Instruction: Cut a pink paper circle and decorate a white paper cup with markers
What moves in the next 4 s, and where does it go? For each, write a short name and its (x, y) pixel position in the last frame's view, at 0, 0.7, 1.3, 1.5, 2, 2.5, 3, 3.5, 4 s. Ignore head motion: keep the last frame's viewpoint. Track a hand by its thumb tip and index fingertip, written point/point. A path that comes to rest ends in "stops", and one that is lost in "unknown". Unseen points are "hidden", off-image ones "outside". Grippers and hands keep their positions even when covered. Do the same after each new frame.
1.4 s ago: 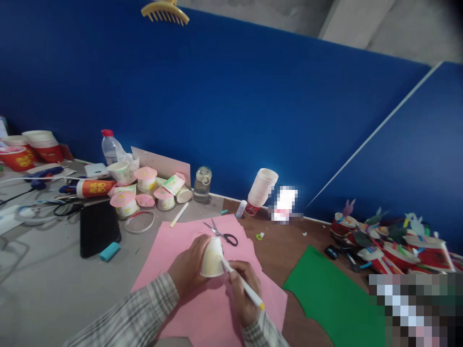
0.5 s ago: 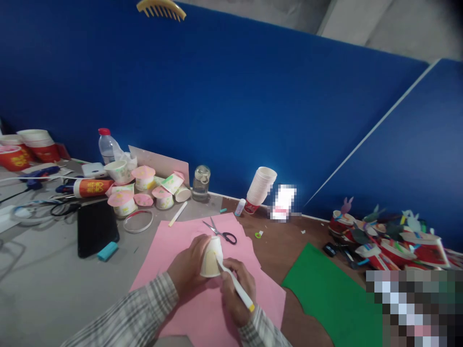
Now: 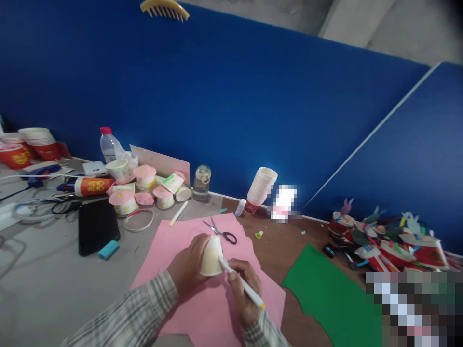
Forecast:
white marker with yellow end: (244, 284) (233, 286) (240, 286) (241, 286) (241, 285) (242, 284) (235, 287) (228, 285) (235, 289)
right hand: (234, 270)/(228, 267) (221, 271)/(219, 264) (229, 272)/(224, 269) (230, 272)/(226, 270) (233, 272)/(226, 271) (235, 273)/(227, 270) (224, 274)/(221, 268) (217, 273)/(215, 266) (224, 274)/(220, 274)

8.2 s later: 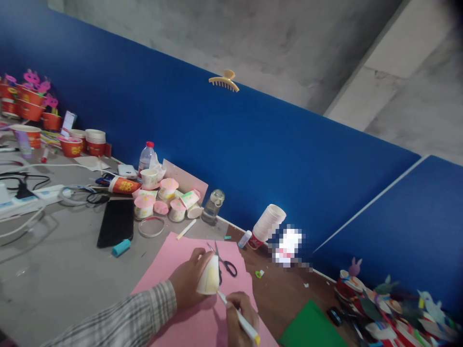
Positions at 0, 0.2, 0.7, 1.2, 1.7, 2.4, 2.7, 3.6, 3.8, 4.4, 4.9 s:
white marker with yellow end: (240, 318) (244, 316) (231, 318) (229, 316) (235, 320) (234, 316) (233, 314) (239, 316) (240, 316) (229, 315) (234, 320)
right hand: (235, 301)/(227, 306) (238, 299)/(231, 305) (221, 301)/(219, 298) (219, 299)/(219, 294) (229, 301)/(222, 307) (226, 298)/(221, 297) (223, 299)/(220, 295) (234, 298)/(227, 306) (233, 299)/(227, 301) (221, 299)/(217, 297) (229, 299)/(221, 311)

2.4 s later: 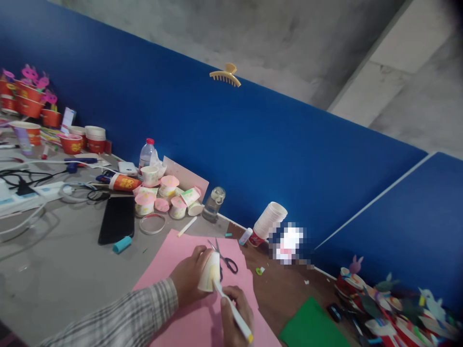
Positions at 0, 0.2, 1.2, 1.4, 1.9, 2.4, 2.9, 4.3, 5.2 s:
white marker with yellow end: (235, 312) (234, 311) (240, 312) (241, 312) (230, 312) (235, 316) (237, 315) (243, 305) (240, 296)
right hand: (227, 295)/(222, 294) (224, 296)/(221, 292) (235, 295)/(227, 302) (234, 296)/(228, 297) (222, 296)/(218, 294) (230, 296)/(222, 307) (229, 296)/(224, 300) (241, 291)/(235, 282) (232, 286)/(236, 272)

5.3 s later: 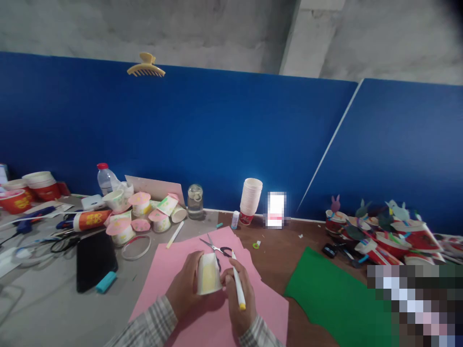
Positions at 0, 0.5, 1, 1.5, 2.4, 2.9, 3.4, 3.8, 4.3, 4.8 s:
white marker with yellow end: (238, 282) (245, 278) (245, 271) (243, 270) (242, 271) (242, 271) (242, 270) (242, 270) (243, 271) (248, 272)
left hand: (213, 288)/(207, 255) (222, 296)/(213, 258) (219, 297)/(212, 258) (218, 295)/(211, 257) (217, 294)/(212, 258) (218, 293)/(212, 258) (217, 294)/(212, 257) (216, 295)/(211, 257) (214, 297)/(211, 257) (216, 293)/(211, 257)
right hand: (228, 276)/(229, 260) (234, 270)/(230, 267) (237, 267)/(229, 269) (234, 266)/(227, 269) (234, 266)/(227, 270) (232, 267)/(226, 269) (233, 266)/(226, 269) (234, 266)/(228, 270) (235, 265)/(228, 270) (239, 265)/(232, 261)

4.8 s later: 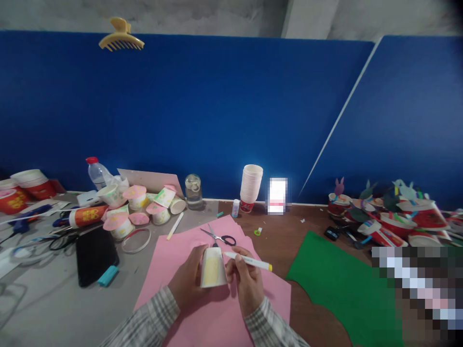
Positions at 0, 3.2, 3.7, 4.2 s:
right hand: (240, 255)/(233, 250) (233, 257)/(229, 263) (233, 257)/(229, 260) (232, 258)/(230, 267)

